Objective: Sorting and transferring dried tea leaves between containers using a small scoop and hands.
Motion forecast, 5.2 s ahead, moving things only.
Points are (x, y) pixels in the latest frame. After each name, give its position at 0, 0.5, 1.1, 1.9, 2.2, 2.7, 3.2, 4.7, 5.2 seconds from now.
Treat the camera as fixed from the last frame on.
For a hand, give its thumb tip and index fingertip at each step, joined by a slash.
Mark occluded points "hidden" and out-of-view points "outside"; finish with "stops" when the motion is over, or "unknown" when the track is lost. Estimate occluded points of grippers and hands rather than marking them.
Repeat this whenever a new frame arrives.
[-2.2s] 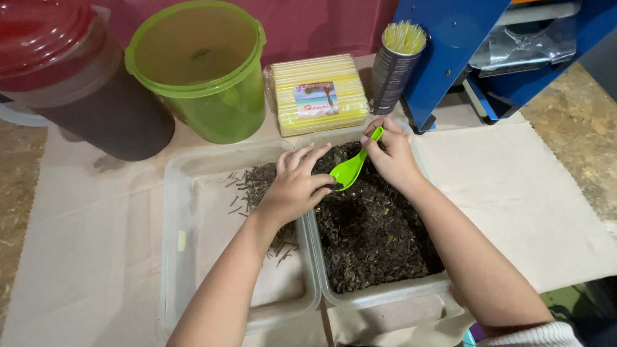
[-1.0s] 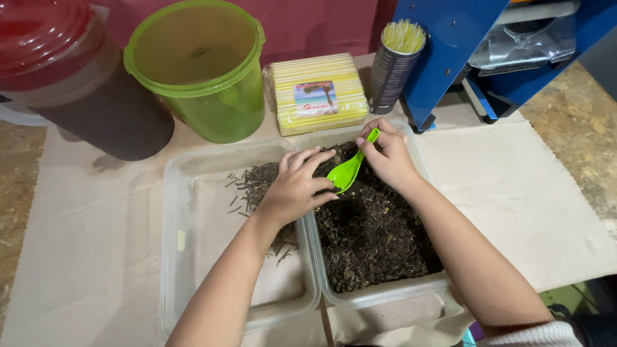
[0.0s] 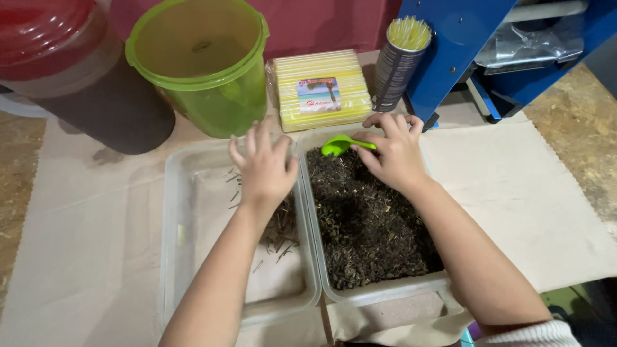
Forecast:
small green plastic scoop: (344, 144) (365, 165) (362, 178) (385, 167) (379, 198) (372, 165) (364, 165) (381, 161) (393, 149)
left hand: (291, 157)/(287, 146) (307, 166)/(306, 160) (305, 166)/(304, 162) (306, 166)/(305, 162) (306, 167)/(305, 161) (317, 164)/(316, 161) (332, 179)/(335, 170) (321, 181)/(328, 174) (322, 182)/(327, 175)
right hand: (354, 144)/(357, 141) (368, 151)/(379, 150) (371, 170)/(374, 161) (399, 172)/(399, 165) (384, 200)/(382, 196) (375, 158)/(375, 160) (367, 163)/(366, 159) (384, 157)/(389, 155) (407, 144)/(409, 146)

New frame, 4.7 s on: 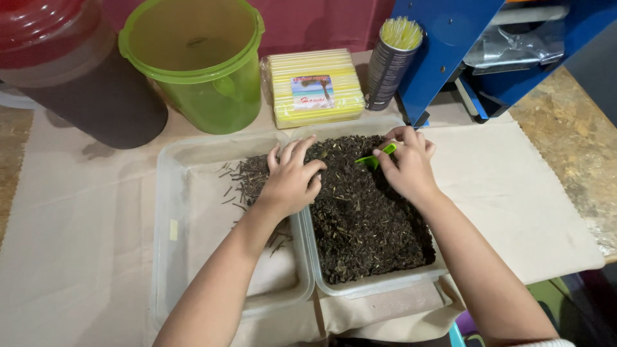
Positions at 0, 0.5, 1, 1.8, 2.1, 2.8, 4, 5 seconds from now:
small green plastic scoop: (374, 158) (385, 146) (372, 171) (373, 174) (367, 168) (363, 169) stops
left hand: (315, 177)/(322, 171) (316, 178)/(321, 172) (318, 179)/(322, 172) (329, 181)/(328, 172) (337, 182)/(335, 173) (338, 192)/(340, 187) (325, 181)/(328, 175) (327, 185)/(328, 185)
right hand: (377, 154)/(381, 153) (399, 142)/(401, 144) (368, 165)/(376, 167) (375, 156)/(382, 172) (373, 153)/(376, 168) (369, 155)/(371, 170) (371, 156)/(374, 169) (365, 170)/(370, 170)

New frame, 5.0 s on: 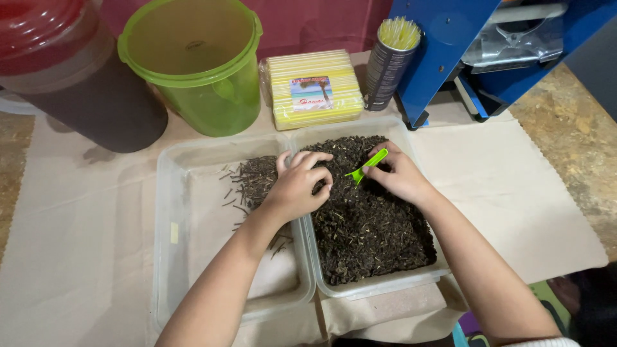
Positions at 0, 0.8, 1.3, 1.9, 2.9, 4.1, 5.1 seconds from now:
small green plastic scoop: (362, 171) (363, 171) (365, 164) (362, 174) (363, 168) (359, 164) (337, 216)
left hand: (327, 187)/(328, 187) (323, 183)/(326, 181) (290, 167)/(286, 162) (351, 196)/(353, 185) (272, 159)/(261, 155) (325, 171)/(325, 175) (306, 167)/(308, 151)
right hand: (365, 171)/(370, 170) (367, 165)/(372, 173) (371, 157)/(373, 166) (370, 162)/(368, 173) (373, 154)/(370, 162) (368, 158)/(364, 154) (345, 202)/(350, 203)

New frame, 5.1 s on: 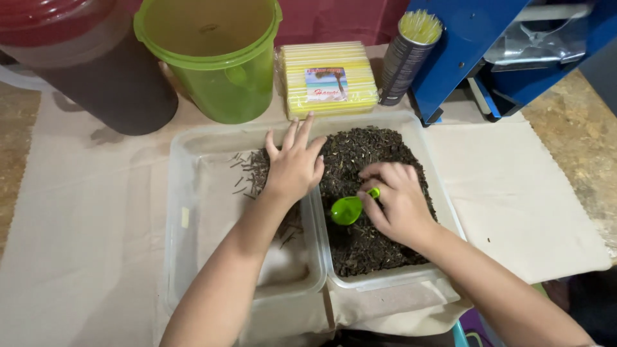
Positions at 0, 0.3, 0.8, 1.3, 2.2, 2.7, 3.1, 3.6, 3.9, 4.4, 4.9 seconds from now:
small green plastic scoop: (351, 207) (383, 188) (348, 233) (381, 174) (402, 180) (345, 177) (352, 133) (348, 142) (347, 142) (350, 142) (352, 122)
left hand: (321, 157)/(323, 142) (317, 158)/(320, 141) (315, 161)/(324, 142) (315, 160)/(325, 143) (320, 160)/(325, 144) (315, 157)/(321, 143) (317, 158)/(318, 148) (329, 152)/(322, 164) (330, 155)/(324, 159) (334, 155)/(327, 160) (333, 155)/(329, 151)
right hand: (360, 194)/(365, 195) (385, 177)/(393, 173) (355, 240)/(353, 233) (395, 170)/(404, 164) (412, 189)/(413, 179) (352, 164)/(359, 159) (370, 123)/(372, 123) (360, 130)/(365, 132) (361, 130)/(368, 133) (369, 124)/(370, 133) (367, 127)/(368, 119)

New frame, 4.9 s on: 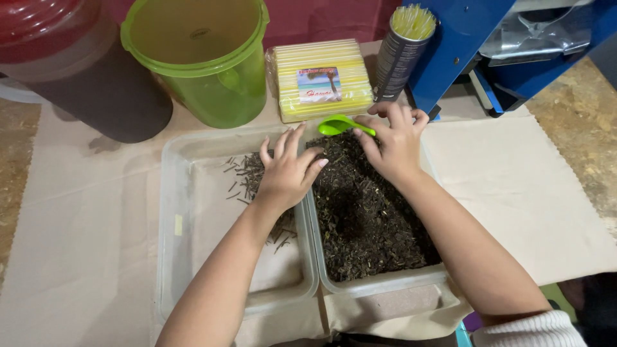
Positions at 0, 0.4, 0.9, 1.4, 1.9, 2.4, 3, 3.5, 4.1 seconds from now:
small green plastic scoop: (341, 124) (353, 157) (346, 161) (347, 161) (353, 150) (353, 152) (334, 140) stops
left hand: (324, 159)/(320, 154) (315, 157)/(311, 147) (308, 161)/(312, 158) (318, 166)/(316, 158) (322, 176)/(335, 169) (326, 177)/(330, 169) (310, 150)/(307, 150) (301, 146)/(298, 134) (313, 159)/(303, 152)
right hand: (356, 129)/(358, 121) (364, 135)/(371, 141) (354, 132)/(367, 143) (355, 131)/(365, 141) (373, 120)/(371, 133) (373, 119)/(370, 131) (345, 145)/(343, 135) (346, 137)/(347, 129) (347, 145)/(347, 135)

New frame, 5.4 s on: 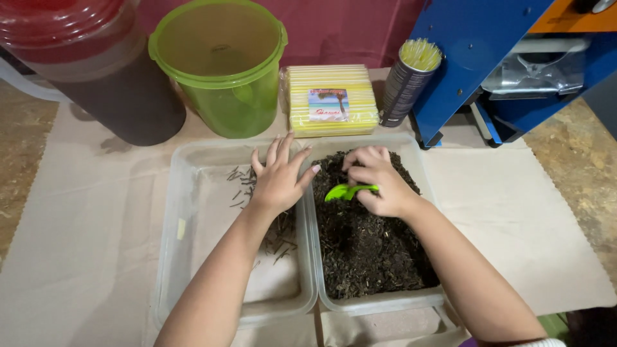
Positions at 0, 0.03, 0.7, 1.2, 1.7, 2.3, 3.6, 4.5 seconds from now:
small green plastic scoop: (347, 191) (346, 191) (357, 150) (366, 156) (361, 147) (365, 161) (358, 169) (351, 162)
left hand: (317, 166)/(309, 152) (317, 166)/(309, 152) (315, 169)/(309, 150) (313, 168)/(309, 151) (313, 169)/(309, 151) (313, 170)/(309, 151) (333, 189)/(335, 182) (323, 184)/(330, 176)
right hand: (360, 191)/(356, 190) (359, 192)/(354, 190) (374, 162)/(369, 148) (376, 167)/(372, 158) (374, 163)/(367, 149) (376, 154)/(379, 155) (379, 146)/(376, 153) (361, 165)/(360, 155)

